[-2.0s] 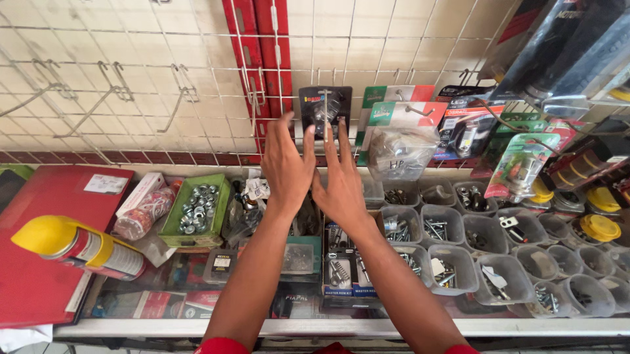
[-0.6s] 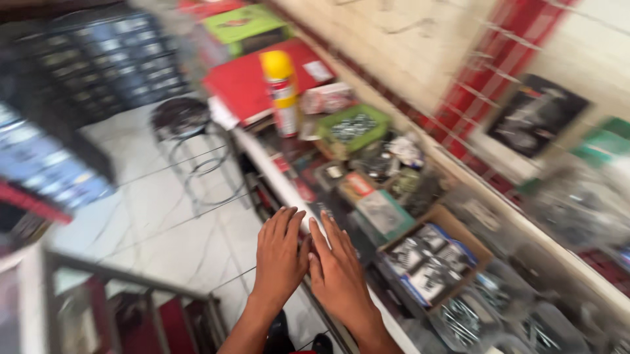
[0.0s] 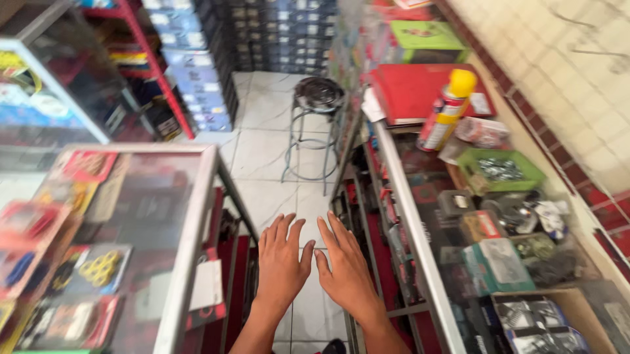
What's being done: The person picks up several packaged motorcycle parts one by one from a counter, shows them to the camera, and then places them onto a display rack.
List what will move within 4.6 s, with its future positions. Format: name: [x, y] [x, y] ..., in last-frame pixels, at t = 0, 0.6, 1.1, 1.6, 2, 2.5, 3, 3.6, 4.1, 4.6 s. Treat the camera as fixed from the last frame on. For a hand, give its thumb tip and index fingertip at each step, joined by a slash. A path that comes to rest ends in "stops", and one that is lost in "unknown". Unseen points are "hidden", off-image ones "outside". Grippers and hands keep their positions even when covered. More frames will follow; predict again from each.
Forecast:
white-carded blister pack with a round motorcycle part: hidden outside outside outside outside outside outside outside outside [192, 305]
left hand: [309, 243]/[301, 221] [234, 291]/[217, 272] [142, 353]/[105, 349] outside outside outside outside outside outside outside/[155, 331]
right hand: [317, 252]/[321, 218] [248, 298]/[236, 264] [175, 343]/[151, 316] outside outside outside outside outside outside [214, 293]/[199, 303]

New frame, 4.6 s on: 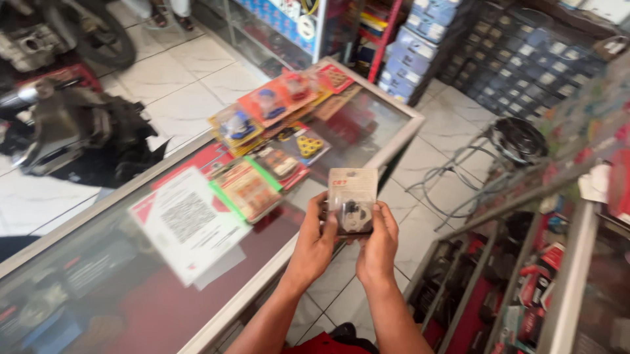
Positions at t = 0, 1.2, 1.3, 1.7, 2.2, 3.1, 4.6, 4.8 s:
white-carded blister pack with a round motorcycle part: [352, 202] [600, 269] [625, 279] outside outside outside outside outside
left hand: [335, 215]/[333, 193] [589, 298]/[605, 253] [607, 300]/outside outside outside outside outside outside
right hand: [378, 206]/[364, 203] [628, 299]/[616, 283] outside outside outside outside outside outside

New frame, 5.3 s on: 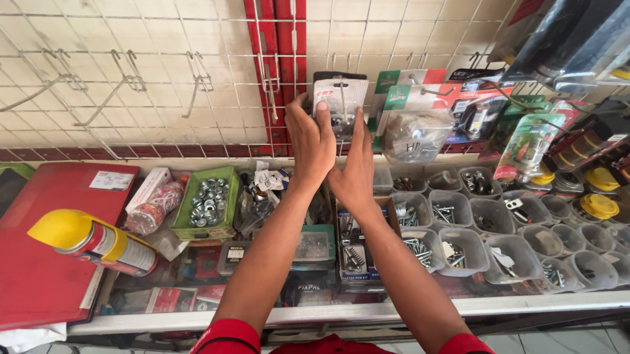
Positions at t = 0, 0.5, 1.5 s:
left hand: [323, 104]/[307, 94] [318, 128]/[304, 117] [314, 312]/[300, 295]
right hand: [327, 155]/[364, 109] [328, 176]/[358, 133] [329, 315]/[309, 286]

